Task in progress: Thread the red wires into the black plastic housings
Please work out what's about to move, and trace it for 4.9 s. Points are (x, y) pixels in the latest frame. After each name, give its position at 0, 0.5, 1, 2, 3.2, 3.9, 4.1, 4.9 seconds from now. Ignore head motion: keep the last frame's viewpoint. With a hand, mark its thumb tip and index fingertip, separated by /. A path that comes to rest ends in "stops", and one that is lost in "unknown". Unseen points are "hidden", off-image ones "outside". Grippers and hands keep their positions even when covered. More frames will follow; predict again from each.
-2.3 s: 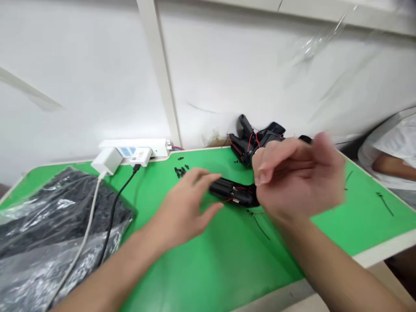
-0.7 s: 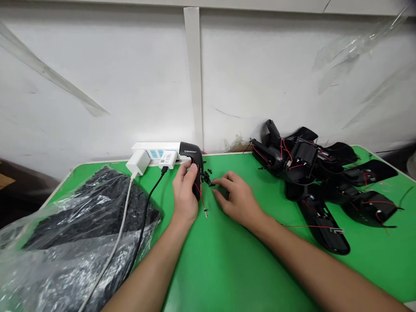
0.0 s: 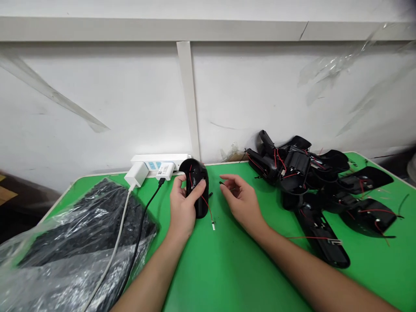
black plastic housing with red wire: (196, 185) (208, 188) (205, 187) (210, 184) (216, 189) stops
left hand: (205, 181)/(195, 179) (204, 178)/(201, 180) (205, 183)/(200, 180) (212, 183)/(202, 180) (223, 198)/(225, 190) (230, 206)/(230, 189) stops
right hand: (221, 185)/(219, 179) (223, 186)/(218, 185) (221, 187)/(221, 182) (218, 189)/(219, 184) (220, 195)/(221, 168) (221, 200)/(221, 174) (219, 198)/(222, 175) (220, 194)/(220, 172)

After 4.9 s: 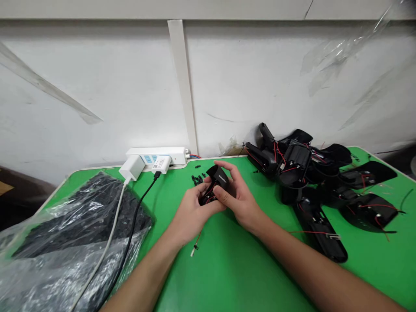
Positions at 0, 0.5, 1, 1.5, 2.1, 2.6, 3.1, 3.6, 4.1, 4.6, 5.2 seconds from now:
black plastic housing with red wire: (214, 184) (212, 187) (211, 186) (216, 193) (218, 201) (217, 202) (224, 199) (182, 173) (179, 175) (171, 189) (171, 189)
black plastic housing with red wire: (296, 164) (296, 164) (296, 164) (296, 164) (296, 164) (296, 164) (296, 164) (296, 164) (292, 161) (220, 174) (223, 179)
left hand: (228, 201)/(227, 185) (227, 207)/(228, 191) (227, 206)/(228, 191) (228, 197)/(223, 189) (226, 203)/(221, 202) (226, 206)/(219, 206) (232, 211)/(230, 189) (188, 181)/(179, 169) (178, 178)/(167, 167) (179, 174)/(175, 159) (204, 175)/(215, 190)
right hand: (214, 188)/(216, 166) (214, 196)/(211, 166) (213, 193)/(212, 166) (229, 192)/(216, 168) (228, 178)/(214, 177) (226, 180)/(213, 181) (238, 169)/(225, 170) (280, 166)/(255, 172) (275, 173)/(258, 173) (235, 183)/(221, 187) (232, 174)/(228, 182)

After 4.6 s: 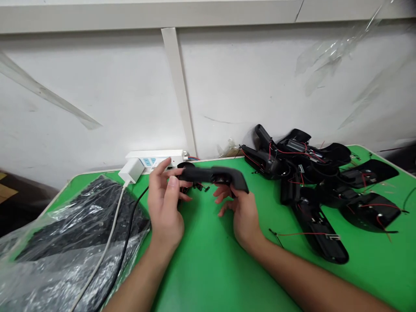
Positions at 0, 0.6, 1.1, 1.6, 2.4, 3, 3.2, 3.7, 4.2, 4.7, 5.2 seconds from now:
black plastic housing with red wire: (214, 176) (218, 181) (232, 188) (211, 182) (191, 187) (197, 186) (194, 185) (200, 188) stops
small black plastic clip: hidden hidden hidden hidden (228, 179) (213, 184) (212, 186) (212, 184) (213, 184) (209, 185) hidden
left hand: (176, 176)/(173, 161) (201, 178)/(212, 192) (232, 208)/(209, 173) (222, 194)/(210, 174) (204, 190)/(199, 180) (206, 183)/(200, 180) (203, 181)/(196, 181) (208, 183)/(202, 181) (209, 184)/(203, 180) (205, 183)/(198, 180) (206, 183)/(199, 180)
right hand: (232, 184)/(219, 189) (228, 176)/(226, 184) (234, 175)/(220, 169) (215, 182)/(213, 185) (231, 183)/(226, 178) (213, 185)/(214, 184) (208, 190)/(209, 186) (211, 187)/(210, 184) stops

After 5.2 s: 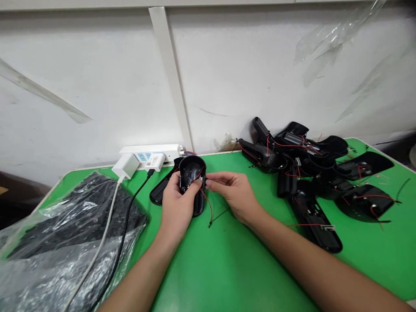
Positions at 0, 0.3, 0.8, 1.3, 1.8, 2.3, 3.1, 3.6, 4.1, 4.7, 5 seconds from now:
black plastic housing with red wire: (194, 182) (194, 182) (195, 186) (196, 188) (195, 188) (201, 193) (205, 196) (203, 188) (212, 198) (202, 191) (202, 191)
left hand: (202, 178)/(194, 175) (202, 178)/(195, 175) (203, 179)/(193, 175) (175, 164)/(201, 167) (177, 164)/(201, 169) (183, 167)/(206, 176) (187, 171)/(205, 173) (200, 192)/(204, 179) (198, 205)/(204, 195) (199, 201)/(190, 193) (200, 199)/(191, 190)
right hand: (205, 183)/(205, 177) (206, 184)/(208, 174) (204, 187)/(208, 177) (206, 185)/(211, 176) (205, 184)/(214, 176) (210, 194)/(213, 162) (213, 193)/(216, 159) (224, 191)/(209, 174) (207, 186)/(195, 182) (214, 177)/(203, 179) (213, 177)/(204, 176)

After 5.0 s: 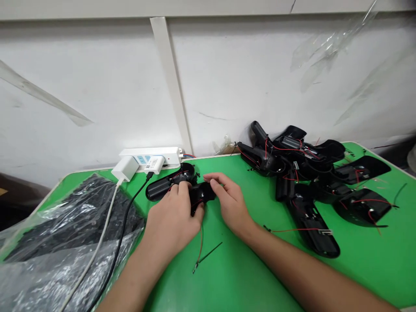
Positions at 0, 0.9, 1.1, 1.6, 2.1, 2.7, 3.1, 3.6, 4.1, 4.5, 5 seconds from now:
black plastic housing with red wire: (168, 182) (168, 182) (166, 173) (161, 180) (169, 179) (56, 157) (47, 188) (39, 220) stops
black plastic housing with red wire: (201, 194) (187, 186) (184, 189) (184, 198) (191, 197) (92, 200) (77, 215) (69, 231) stops
black plastic housing with red wire: (257, 159) (257, 159) (257, 159) (262, 155) (263, 159) (265, 160) (228, 171) (204, 164) (203, 179) (202, 181) (179, 175)
left hand: (198, 202)/(190, 194) (188, 194)/(177, 169) (188, 196)/(177, 175) (191, 201)/(177, 177) (194, 200)/(189, 174) (123, 173)/(89, 153) (100, 187)/(81, 182) (215, 180)/(205, 161) (213, 173)/(206, 170) (195, 173)/(201, 168) (179, 172)/(180, 171)
right hand: (212, 180)/(203, 179) (243, 163)/(250, 153) (242, 165)/(255, 149) (243, 162)/(266, 149) (247, 161)/(268, 147) (241, 170)/(258, 147) (231, 178)/(227, 157) (209, 199)/(198, 181) (213, 176)/(209, 167) (212, 178)/(209, 167) (210, 188)/(200, 177)

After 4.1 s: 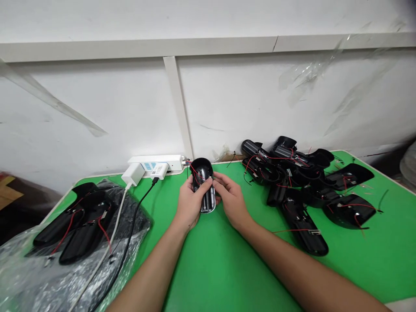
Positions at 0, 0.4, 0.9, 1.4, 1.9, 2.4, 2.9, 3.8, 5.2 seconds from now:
black plastic housing with red wire: (204, 184) (203, 186) (183, 180) (178, 179) (177, 179) (178, 178) (184, 180) (181, 179) (197, 188)
small black plastic clip: hidden hidden hidden hidden hidden hidden (205, 191) (205, 191) (213, 179)
left hand: (213, 179)/(206, 176) (197, 178)/(202, 174) (183, 178)/(184, 177) (176, 178)/(178, 179) (174, 179)/(175, 181) (175, 178)/(177, 178) (181, 178)/(185, 177) (176, 178)/(179, 179) (197, 180)/(197, 181)
right hand: (213, 181)/(209, 174) (211, 183)/(209, 174) (210, 193)/(201, 182) (202, 205)/(195, 188) (197, 203)/(195, 183) (201, 199)/(199, 186) (210, 191)/(209, 190) (209, 193)/(202, 189) (214, 180)/(213, 176)

